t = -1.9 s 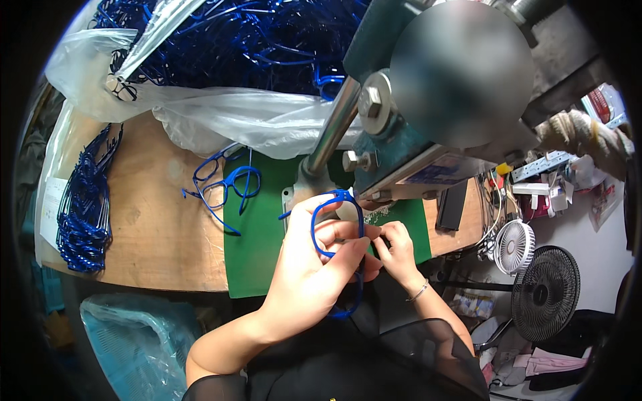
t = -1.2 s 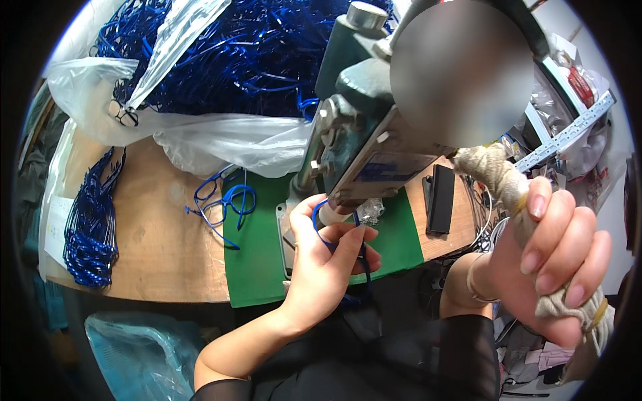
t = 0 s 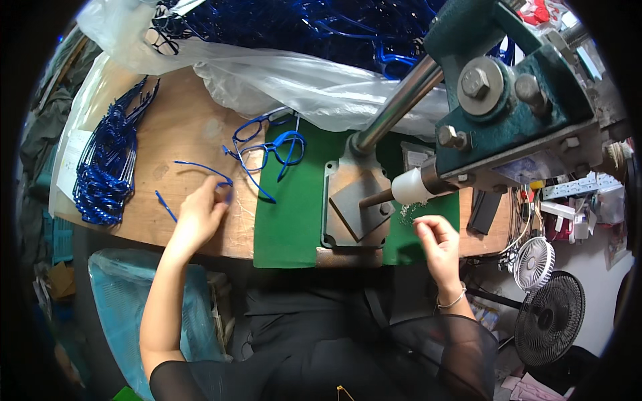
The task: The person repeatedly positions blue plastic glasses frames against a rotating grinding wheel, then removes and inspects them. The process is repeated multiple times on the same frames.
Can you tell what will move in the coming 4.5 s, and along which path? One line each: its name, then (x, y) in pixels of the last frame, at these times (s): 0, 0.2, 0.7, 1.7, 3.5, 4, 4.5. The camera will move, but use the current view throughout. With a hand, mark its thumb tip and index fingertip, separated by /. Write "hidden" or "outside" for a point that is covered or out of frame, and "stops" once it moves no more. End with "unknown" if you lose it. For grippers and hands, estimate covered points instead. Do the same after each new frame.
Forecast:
blue plastic glasses frame: (264, 125) (264, 125) (259, 74) (334, 210) (389, 152) (399, 139) (394, 140)
cloth-wrapped press lever: (616, 158) (616, 158) (616, 158) hidden hidden (601, 243) hidden
left hand: (224, 205)/(221, 187) (219, 133)/(215, 128) (217, 93)/(241, 88) (368, 275)/(330, 198) (424, 218)/(391, 140) (435, 202)/(418, 149) (419, 207)/(405, 140)
right hand: (418, 227)/(416, 222) (414, 234)/(412, 231) (408, 244)/(410, 232) (407, 224)/(410, 224) unknown

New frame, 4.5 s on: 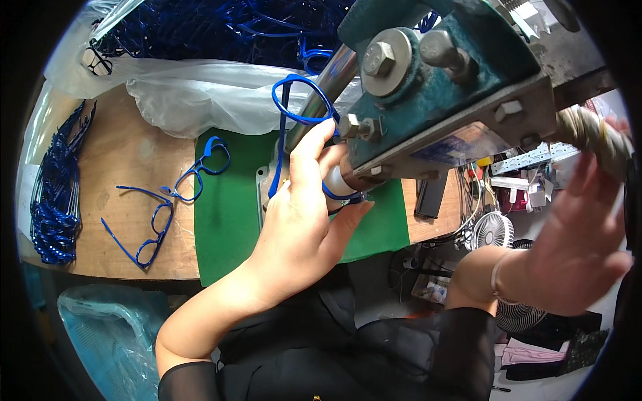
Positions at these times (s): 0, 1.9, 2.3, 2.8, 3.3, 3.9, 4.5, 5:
blue plastic glasses frame: (323, 138) (322, 142) (328, 141) (261, 202) (274, 224) (297, 302) (311, 291) (300, 298)
cloth-wrapped press lever: hidden hidden (547, 248) (584, 135) stops
left hand: (356, 205)/(333, 138) (370, 197)/(325, 133) (373, 199)/(331, 138) (320, 263)/(269, 184) (312, 279)/(268, 199) (318, 299)/(313, 257) (324, 304)/(320, 248) (316, 307)/(316, 272)

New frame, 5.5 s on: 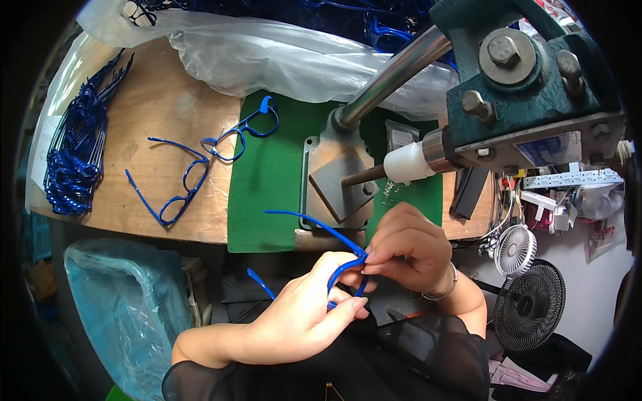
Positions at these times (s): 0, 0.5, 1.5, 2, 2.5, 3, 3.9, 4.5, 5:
blue plastic glasses frame: (343, 284) (348, 287) (426, 227) (416, 218) (259, 211) (190, 177) (194, 194) stops
blue plastic glasses frame: (245, 131) (245, 131) (245, 131) (245, 131) (245, 131) (245, 131) (278, 142) (313, 178) (339, 191)
left hand: (357, 303)/(362, 260) (362, 304)/(367, 260) (427, 189)/(403, 149) (420, 184)/(391, 141) (279, 212)/(267, 180) (217, 172)/(206, 151) (272, 180)/(268, 152) (351, 252)/(290, 162) (363, 265)/(346, 189)

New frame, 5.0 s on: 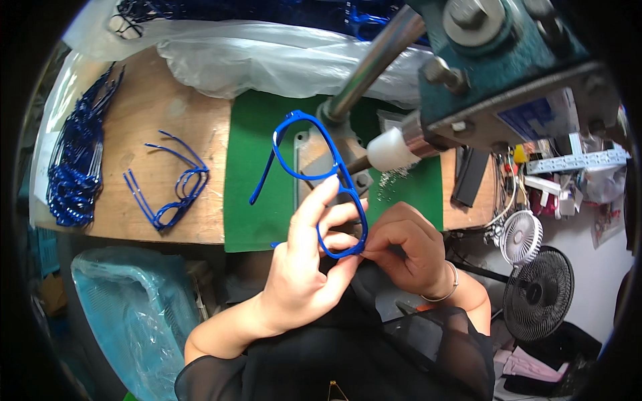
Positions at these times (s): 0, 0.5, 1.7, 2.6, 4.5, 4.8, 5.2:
blue plastic glasses frame: (323, 184) (321, 186) (326, 188) (312, 148) (299, 182) (325, 244) (336, 269)
left hand: (356, 259)/(331, 182) (346, 260)/(323, 179) (352, 267)/(328, 185) (364, 235)/(315, 137) (343, 253)/(290, 172) (334, 243)/(331, 228) (350, 285)/(354, 240)
right hand: (360, 253)/(369, 245) (353, 259)/(363, 247) (358, 259)/(361, 248) (380, 199)/(383, 196) (390, 202)/(394, 199) (392, 199)/(395, 198) (359, 247)/(365, 242)

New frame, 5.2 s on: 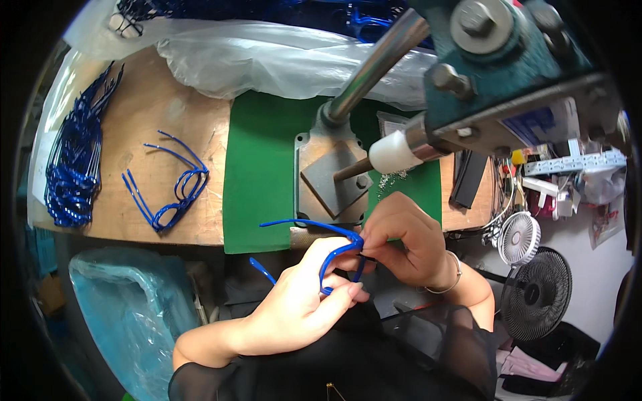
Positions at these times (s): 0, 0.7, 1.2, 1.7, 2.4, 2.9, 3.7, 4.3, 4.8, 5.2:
blue plastic glasses frame: (338, 271) (346, 277) (344, 269) (348, 274) (344, 273) (372, 210) (396, 208) (346, 207) (189, 196) (188, 202)
left hand: (352, 286)/(355, 242) (357, 293)/(362, 247) (360, 287)/(364, 242) (361, 298)/(364, 248) (362, 295)/(364, 248) (397, 196)/(372, 142) (413, 178)/(383, 129) (370, 181)/(352, 143) (208, 190)/(203, 166) (231, 169)/(218, 142)
right hand: (360, 248)/(367, 244) (366, 256)/(366, 247) (367, 253)/(359, 223) (370, 254)/(371, 245) (364, 270)/(333, 213) (409, 211)/(398, 189) unknown

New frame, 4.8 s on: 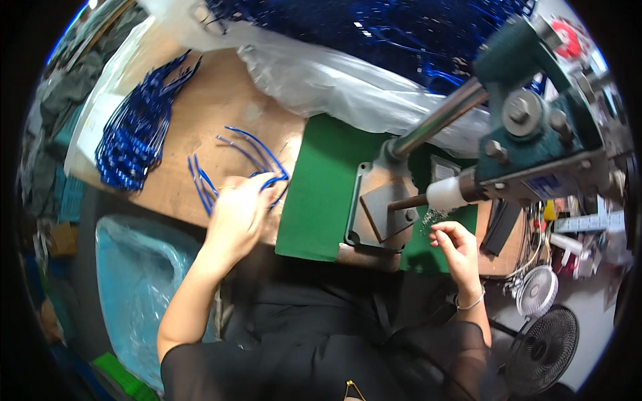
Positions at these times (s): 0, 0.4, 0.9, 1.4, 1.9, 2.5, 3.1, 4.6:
blue plastic glasses frame: hidden hidden hidden (452, 65) (390, 99) (338, 141) (265, 159) (377, 208)
left hand: (274, 192)/(273, 170) (295, 179)/(289, 153) (410, 96)/(414, 83) (449, 76)/(447, 72) (391, 107)/(398, 89) (312, 147)/(352, 93) (203, 143)/(217, 149) (388, 276)/(381, 200)
right hand: (436, 233)/(432, 228) (426, 238)/(424, 236) (422, 238)/(422, 235) (422, 234)/(422, 233) (422, 236)/(422, 234) (412, 243)/(421, 220) (421, 237)/(424, 237) (390, 272)/(401, 262)

